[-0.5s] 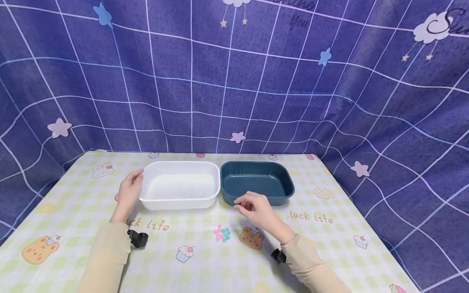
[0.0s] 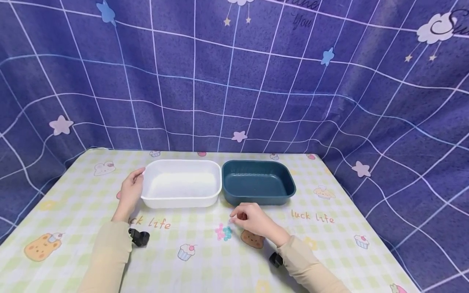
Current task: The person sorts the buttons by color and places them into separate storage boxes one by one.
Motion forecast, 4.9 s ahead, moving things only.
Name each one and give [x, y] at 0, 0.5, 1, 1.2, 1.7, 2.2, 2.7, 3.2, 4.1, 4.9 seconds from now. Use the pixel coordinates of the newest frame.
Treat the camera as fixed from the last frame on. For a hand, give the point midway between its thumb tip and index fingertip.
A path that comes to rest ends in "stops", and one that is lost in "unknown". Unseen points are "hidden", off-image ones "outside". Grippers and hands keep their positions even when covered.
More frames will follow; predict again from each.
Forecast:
small teal button: [231, 232] [231, 232] [231, 232] [231, 232] [231, 232] [231, 231] [231, 230] [231, 228] [221, 194] [206, 182]
right hand: [226, 219] [227, 227] [228, 230] [226, 231] [226, 232] [226, 232] [227, 232] [227, 228] [216, 196] [202, 182]

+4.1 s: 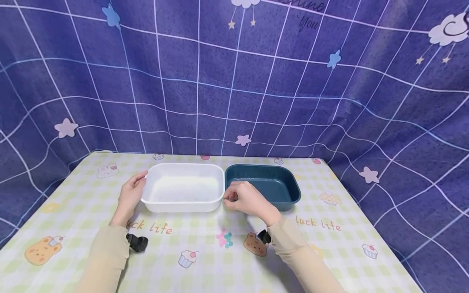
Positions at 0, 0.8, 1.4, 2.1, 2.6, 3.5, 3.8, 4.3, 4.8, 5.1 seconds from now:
small teal button: [224, 199] [209, 186] [197, 185] [189, 185] [193, 192] stops
right hand: [219, 201] [205, 186] [193, 185] [186, 184] [186, 182] [188, 183] [189, 184] [197, 187] [202, 193] [206, 196]

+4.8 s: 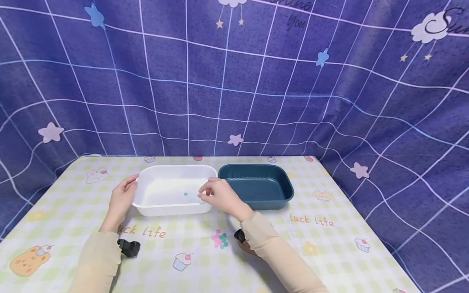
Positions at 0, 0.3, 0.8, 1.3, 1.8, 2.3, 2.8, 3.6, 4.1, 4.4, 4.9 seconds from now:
right hand: [194, 195] [199, 198] [203, 203] [207, 212] [210, 217] [215, 222] [217, 229] [220, 235] [219, 235] [219, 235] [219, 229]

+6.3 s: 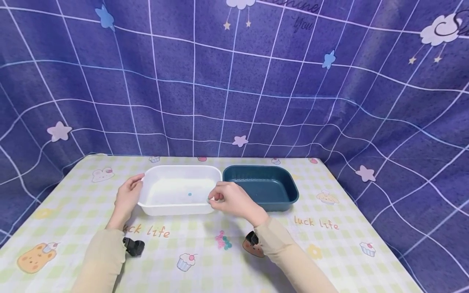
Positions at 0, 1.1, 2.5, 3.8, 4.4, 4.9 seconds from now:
small teal button: [209, 201] [196, 189] [182, 190] [183, 195] stops
right hand: [205, 201] [192, 189] [179, 189] [180, 189] [185, 190] [191, 195]

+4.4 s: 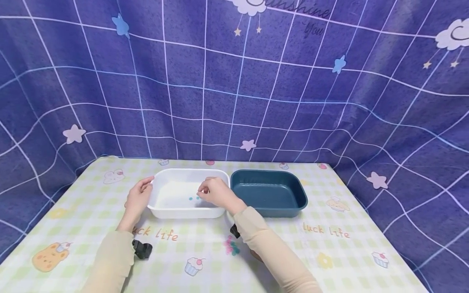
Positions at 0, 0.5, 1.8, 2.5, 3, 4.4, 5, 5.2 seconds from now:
right hand: [194, 193] [199, 198] [218, 212] [225, 225] [228, 233] [235, 250] stops

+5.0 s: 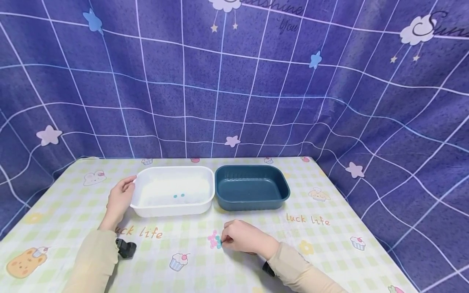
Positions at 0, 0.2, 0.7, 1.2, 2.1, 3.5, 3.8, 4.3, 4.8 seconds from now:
small teal button: [222, 243] [222, 242] [223, 240] [222, 233] [214, 210] [196, 190] [192, 191] [188, 191] [185, 191]
right hand: [219, 245] [219, 244] [220, 241] [219, 233] [212, 210] [192, 191] [189, 191] [184, 191] [181, 191]

